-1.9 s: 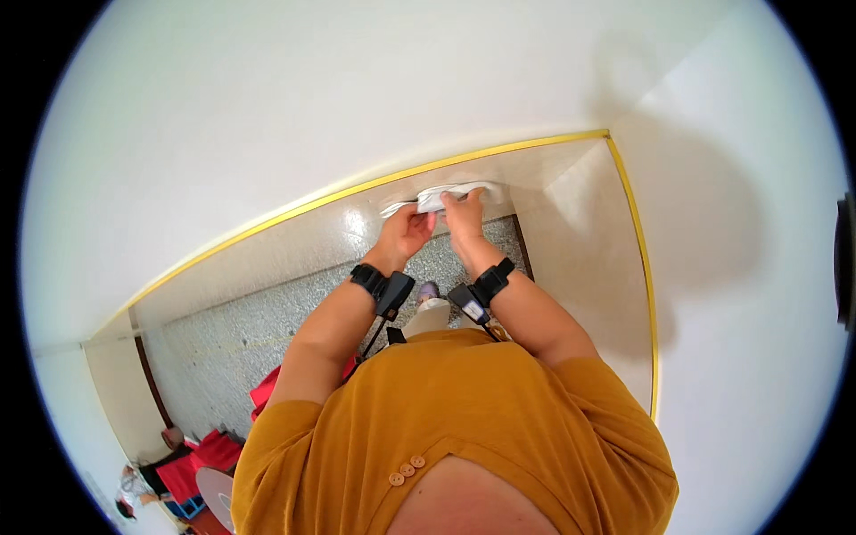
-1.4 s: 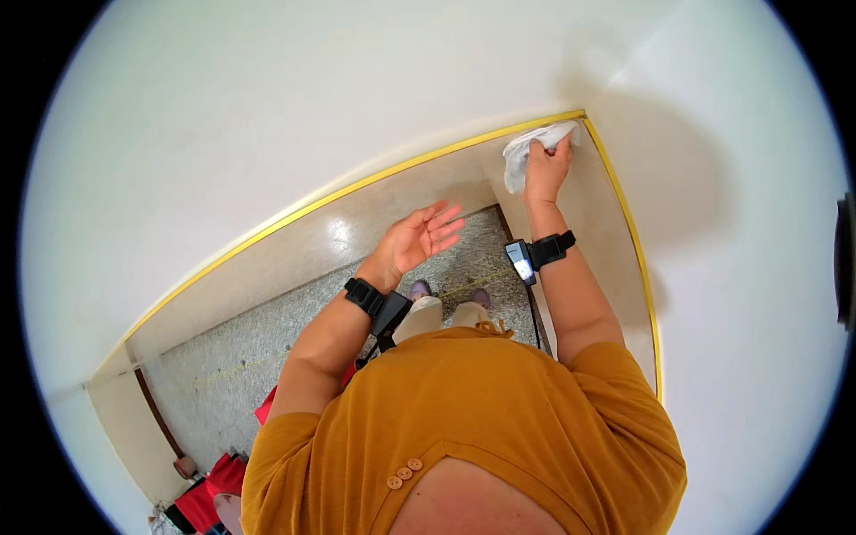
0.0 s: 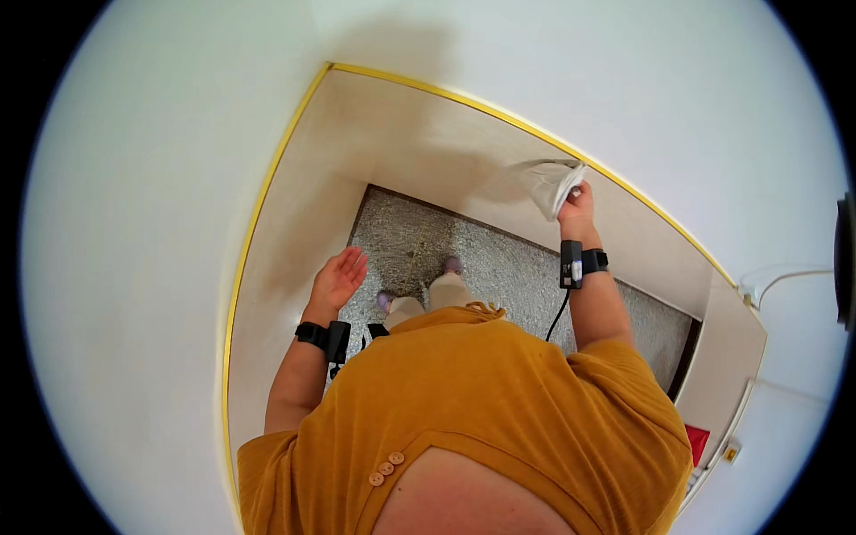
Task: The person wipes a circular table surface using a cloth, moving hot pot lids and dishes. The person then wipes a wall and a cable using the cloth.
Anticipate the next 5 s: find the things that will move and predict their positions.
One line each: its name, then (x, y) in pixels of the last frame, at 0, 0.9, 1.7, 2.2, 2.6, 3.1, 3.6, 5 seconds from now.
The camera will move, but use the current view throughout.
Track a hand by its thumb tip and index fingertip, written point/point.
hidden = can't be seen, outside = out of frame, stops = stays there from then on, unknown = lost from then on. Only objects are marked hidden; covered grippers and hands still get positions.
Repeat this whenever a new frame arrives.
white cloth: (558, 186) (642, 224) (670, 220) (621, 182) (569, 151) (649, 187) (700, 225) (702, 239)
left hand: (342, 253)/(352, 247) (473, 154)/(475, 158) (505, 132)/(510, 138) (501, 134)/(505, 138) (511, 157)/(510, 163) (566, 174)/(570, 176) (644, 198)/(655, 207) (615, 193)/(619, 195)
right hand: (573, 171)/(563, 165) (661, 219)/(656, 216) (678, 216)/(681, 222) (622, 176)/(630, 176) (561, 153)/(572, 142) (637, 191)/(645, 182) (690, 230)/(697, 222) (691, 235)/(705, 235)

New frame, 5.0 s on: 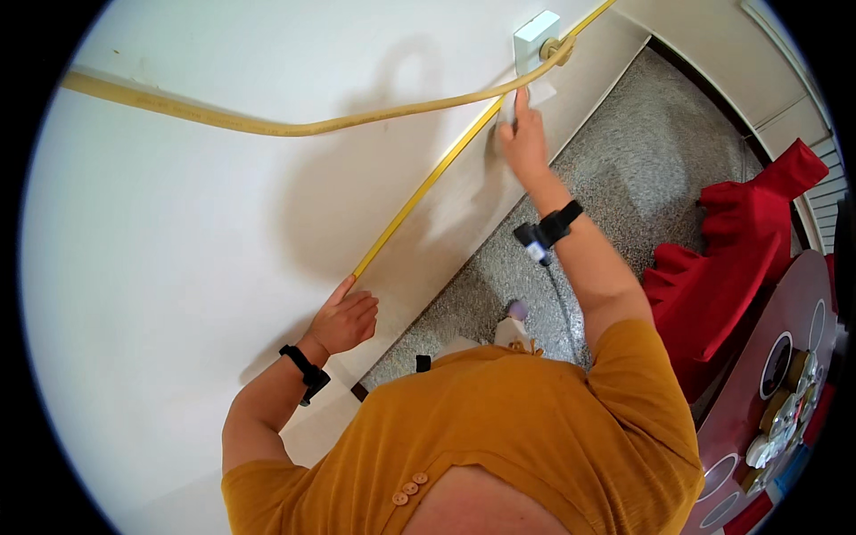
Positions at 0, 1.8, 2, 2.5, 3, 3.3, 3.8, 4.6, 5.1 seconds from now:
white cloth: (519, 106) (517, 121) (514, 123) (503, 129) (515, 99) (445, 170) (425, 192) (501, 109) (406, 232)
right hand: (502, 129)/(515, 92) (516, 118)/(538, 98) (515, 115)/(532, 98) (502, 127)/(515, 110) (507, 109)/(513, 82) (442, 196)/(438, 165) (440, 213)/(419, 194) (503, 120)/(508, 87) (407, 245)/(406, 209)

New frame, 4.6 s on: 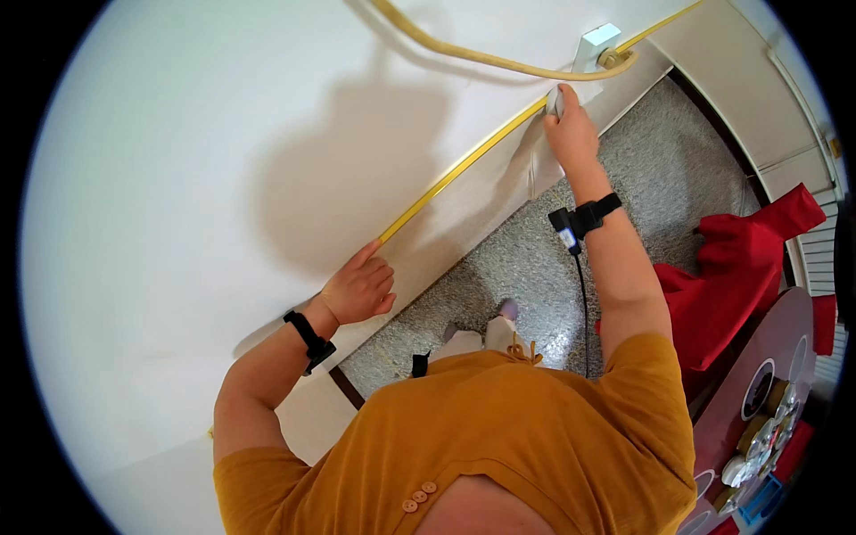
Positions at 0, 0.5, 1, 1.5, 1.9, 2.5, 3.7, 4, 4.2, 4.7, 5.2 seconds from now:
white cloth: (554, 106) (443, 205) (420, 224) (455, 205) (458, 181) (518, 159) (613, 45) (596, 57) (576, 68) (561, 122) (562, 97)
left hand: (388, 294)/(384, 284) (392, 293)/(386, 287) (390, 286)/(392, 284) (388, 291)/(390, 288) (428, 267)/(439, 260) (447, 237)/(452, 229) (436, 246)/(439, 239) (436, 247)/(439, 239) (438, 246)/(441, 239) stops
right hand: (554, 116)/(564, 87) (441, 219)/(447, 181) (409, 245)/(433, 211) (458, 209)/(478, 184) (459, 185)/(481, 158) (531, 146)/(539, 149) (624, 38)/(629, 42) (593, 52)/(606, 48) (572, 67)/(586, 61) (578, 111)/(584, 118) (575, 88)/(581, 91)

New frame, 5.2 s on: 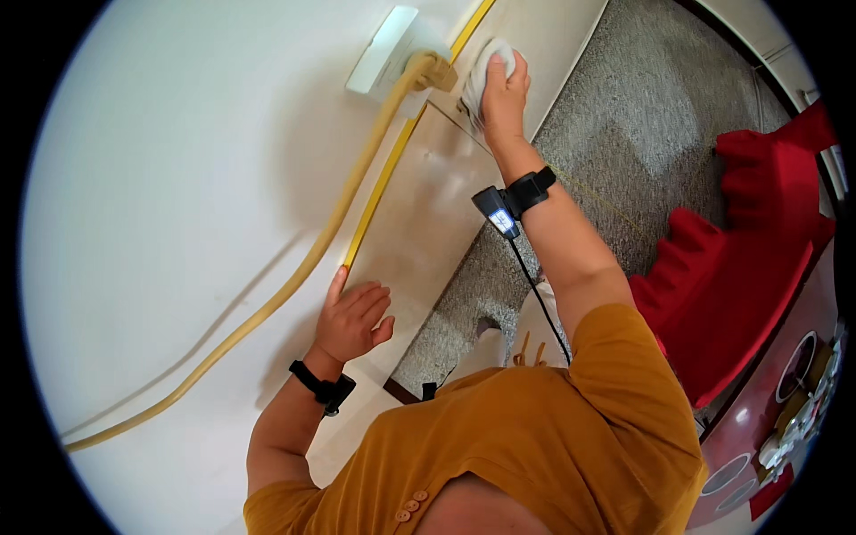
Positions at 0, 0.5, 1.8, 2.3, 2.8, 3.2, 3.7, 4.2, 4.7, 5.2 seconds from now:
white cloth: (486, 74) (458, 182) (423, 224) (442, 184) (476, 147) (482, 160) (511, 113) (520, 45) (506, 157) (486, 139)
left hand: (387, 314)/(385, 303) (382, 313)/(377, 306) (390, 291)/(387, 288) (384, 301)/(385, 301) (380, 305)/(383, 301) (378, 306)/(380, 302) (380, 309)/(381, 303) stops
right hand: (493, 58)/(511, 52) (459, 184)/(475, 179) (406, 238)/(429, 217) (436, 184)/(455, 168) (472, 151)/(486, 140) (487, 151)/(493, 151) (511, 108)/(520, 102) (517, 38)/(529, 20) (507, 150)/(509, 154) (481, 148)/(492, 132)

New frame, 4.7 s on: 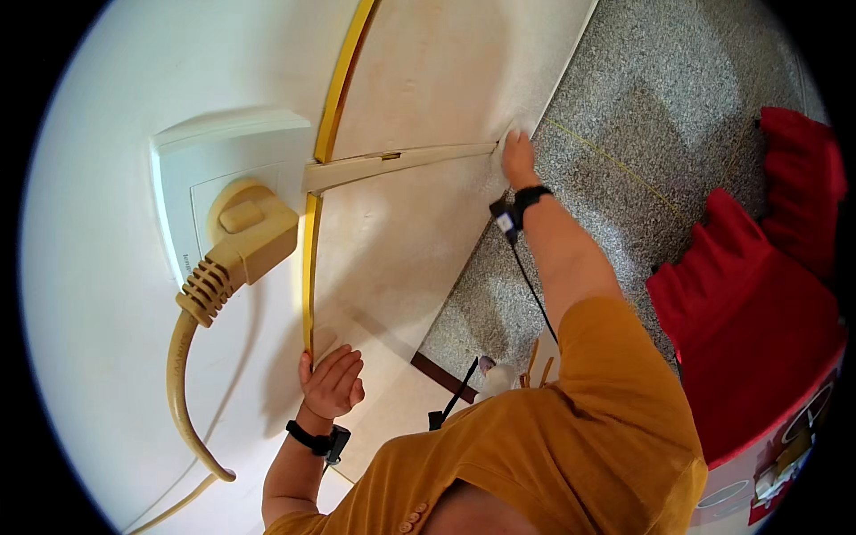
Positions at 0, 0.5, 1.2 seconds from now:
white cloth: (510, 136) (475, 133) (457, 173)
right hand: (511, 129)/(514, 131) (469, 148)/(483, 121) (453, 171)/(466, 150)

